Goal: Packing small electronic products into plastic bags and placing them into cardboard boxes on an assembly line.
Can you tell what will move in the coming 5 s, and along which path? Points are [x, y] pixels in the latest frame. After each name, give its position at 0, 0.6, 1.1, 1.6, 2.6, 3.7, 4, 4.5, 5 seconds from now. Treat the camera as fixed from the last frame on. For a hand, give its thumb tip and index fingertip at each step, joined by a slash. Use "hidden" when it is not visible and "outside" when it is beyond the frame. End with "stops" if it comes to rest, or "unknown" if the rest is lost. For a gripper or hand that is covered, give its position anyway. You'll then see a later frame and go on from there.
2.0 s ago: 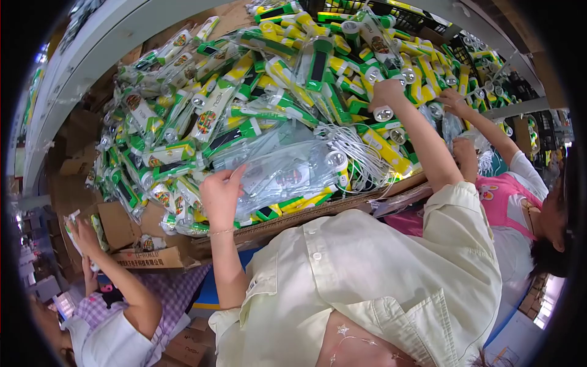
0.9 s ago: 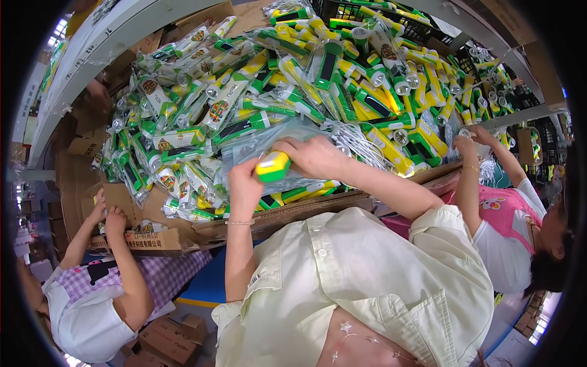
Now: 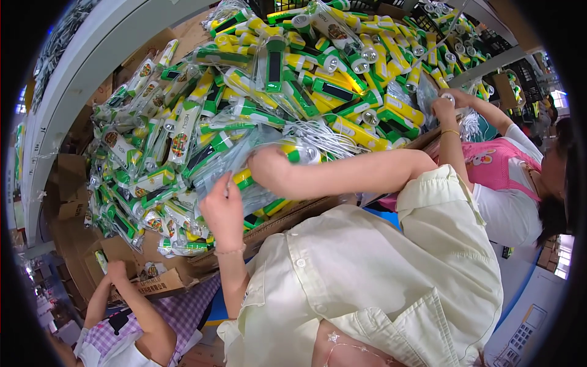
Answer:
green and yellow flashlight: [268, 163] [253, 171] [250, 172] [248, 174] [221, 181] hidden hidden hidden hidden
clear printed plastic bag: [257, 176] [253, 175] [251, 191] [251, 178] [220, 185] hidden hidden hidden hidden
short white cable: hidden [348, 146] [213, 202] hidden hidden hidden hidden hidden hidden
left hand: [230, 181]/[227, 174] [220, 188]/[219, 185] [221, 182]/[223, 191] [232, 180]/[233, 184] [187, 196]/[191, 195] [222, 179]/[211, 162] [216, 181]/[210, 169] [213, 169]/[220, 175] [221, 183]/[228, 178]
right hand: [274, 175]/[269, 167] [349, 132]/[348, 129] [232, 183]/[226, 181] [269, 155]/[265, 154] [238, 154]/[233, 148] [220, 173]/[220, 171] [225, 170]/[224, 166] [229, 182]/[230, 177] [233, 182]/[231, 177]

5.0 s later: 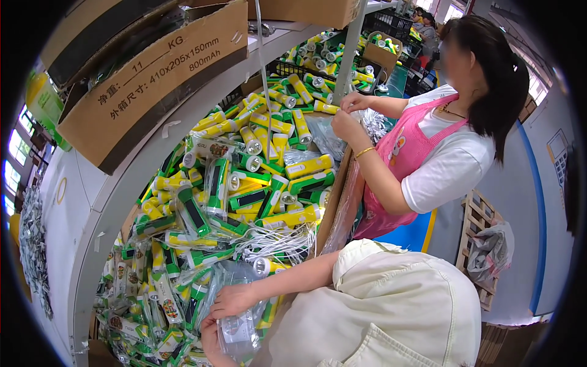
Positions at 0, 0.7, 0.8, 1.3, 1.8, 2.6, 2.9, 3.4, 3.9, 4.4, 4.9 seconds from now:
green and yellow flashlight: hidden hidden hidden hidden hidden [245, 199] [251, 201] [217, 309] [237, 295] [232, 305] [230, 304]
clear printed plastic bag: [238, 330] [251, 319] [255, 319] [258, 320] [247, 324] [236, 321] [232, 316] [240, 319] [234, 318] [233, 308] [231, 308]
short white cable: hidden hidden hidden hidden hidden hidden hidden hidden hidden [272, 233] [170, 246]
left hand: [219, 320]/[221, 314] [234, 314]/[232, 314] [237, 314]/[235, 316] [243, 315]/[242, 315] [234, 333]/[232, 332] [215, 344]/[219, 345] [210, 337]/[218, 343] [219, 320]/[224, 328] [221, 324]/[215, 319] [222, 329]/[228, 328] [220, 326]/[227, 327]
right hand: [225, 316]/[221, 313] [235, 310]/[233, 307] [237, 310]/[234, 308] [247, 313]/[243, 312] [256, 295]/[251, 294] [249, 239]/[236, 231] [261, 204]/[251, 189] [236, 300]/[214, 298] [242, 297]/[228, 296] [273, 231]/[268, 226] [220, 264]/[212, 261]

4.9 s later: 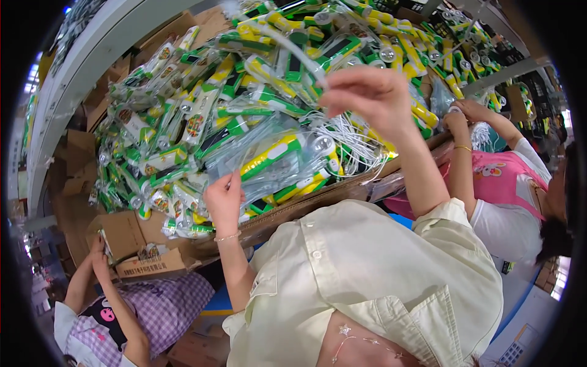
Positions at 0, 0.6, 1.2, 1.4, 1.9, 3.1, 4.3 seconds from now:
green and yellow flashlight: [271, 156] [265, 163] [276, 147] [240, 170] [115, 184] [115, 184] hidden
clear printed plastic bag: [270, 160] [268, 168] [268, 156] [241, 173] [114, 184] [114, 184] hidden
clear printed plastic bag: hidden hidden hidden hidden [244, 158] [252, 156] [264, 168]
left hand: [235, 172]/[239, 179] [244, 169]/[243, 174] [236, 178]/[238, 177] [210, 179]/[212, 179] [94, 202]/[97, 202] [262, 179]/[258, 174] [225, 177]/[224, 180]
right hand: [326, 101]/[319, 93] [283, 145]/[282, 144] [238, 176]/[237, 170] [243, 159]/[242, 152] [255, 145]/[252, 135] [290, 169]/[287, 167] [375, 137]/[378, 117]

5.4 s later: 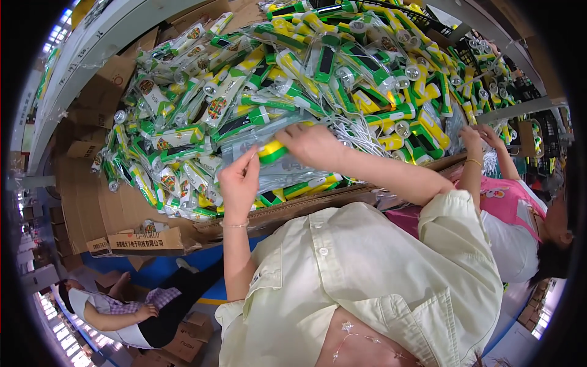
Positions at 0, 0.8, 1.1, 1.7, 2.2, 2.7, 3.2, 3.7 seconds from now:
green and yellow flashlight: [283, 147] [284, 150] [282, 150] [280, 150] [270, 157] [273, 158] [253, 150] [231, 142]
clear printed plastic bag: [280, 165] [280, 154] [280, 154] [280, 154] [276, 164] [275, 162] [270, 165] [228, 147]
short white cable: hidden [354, 119] [305, 74] [260, 135] [250, 169] [258, 158] hidden hidden
left hand: [258, 160]/[259, 150] [247, 162]/[245, 157] [248, 162]/[247, 161] [247, 162]/[248, 159] [247, 161]/[244, 149] [257, 166]/[256, 161] [246, 169]/[246, 169] [172, 166]/[173, 167]
right hand: [294, 153]/[282, 137] [366, 124]/[370, 121] [339, 80]/[330, 71] [268, 126]/[259, 123] [265, 160]/[259, 158] [291, 143]/[289, 140] [254, 171]/[251, 162] [292, 120]/[291, 114]

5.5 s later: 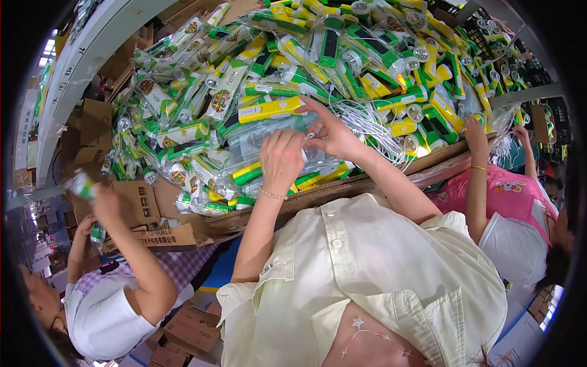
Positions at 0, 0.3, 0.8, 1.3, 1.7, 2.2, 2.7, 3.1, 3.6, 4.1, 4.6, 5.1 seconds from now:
green and yellow flashlight: [271, 165] [285, 159] [288, 158] [289, 159] [261, 165] [254, 157] [192, 142] hidden hidden hidden hidden hidden
clear printed plastic bag: [275, 163] [285, 160] [288, 159] [289, 160] [261, 165] [254, 157] [192, 142] hidden hidden hidden hidden hidden
left hand: [303, 142]/[301, 138] [271, 157]/[270, 154] [269, 158]/[267, 154] [271, 160]/[268, 157] [239, 166]/[236, 167] [238, 153]/[236, 153] [164, 149]/[163, 146] [144, 138]/[139, 133] [280, 161]/[275, 144] [289, 187]/[292, 176] [271, 155]/[272, 146] [270, 143]/[266, 140]
right hand: [310, 145]/[299, 101] [313, 141]/[302, 104] [304, 145]/[301, 139] [289, 151]/[283, 139] [281, 146]/[281, 137] [258, 146]/[259, 139] [286, 107]/[287, 102] [289, 154]/[284, 138] [283, 134]/[275, 118] [275, 150]/[272, 141] [284, 148]/[280, 143] [297, 151]/[297, 147]

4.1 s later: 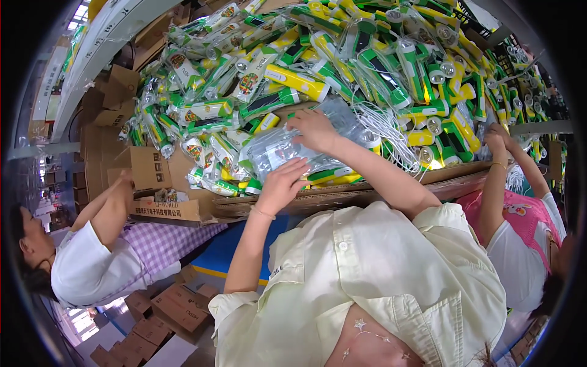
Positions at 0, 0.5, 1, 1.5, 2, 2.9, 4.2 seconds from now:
green and yellow flashlight: [297, 83] [297, 83] [297, 83] [297, 83] [297, 83] [296, 78] [287, 144]
stack of clear plastic bags: [303, 147] [305, 143] [302, 146] [297, 136] stops
clear printed plastic bag: hidden hidden hidden [306, 168] [313, 175] [282, 155] [292, 154]
left hand: [302, 178]/[306, 167] [290, 144]/[292, 135] [290, 133]/[286, 130] [308, 151]/[305, 145] [286, 163]/[281, 160] [241, 154]/[236, 150] [261, 139]/[260, 136]
right hand: [294, 141]/[292, 131] [303, 139]/[300, 134] [315, 143]/[315, 139] [315, 148]/[312, 144] [324, 161]/[320, 157] [312, 95]/[304, 73] [312, 146]/[301, 130]

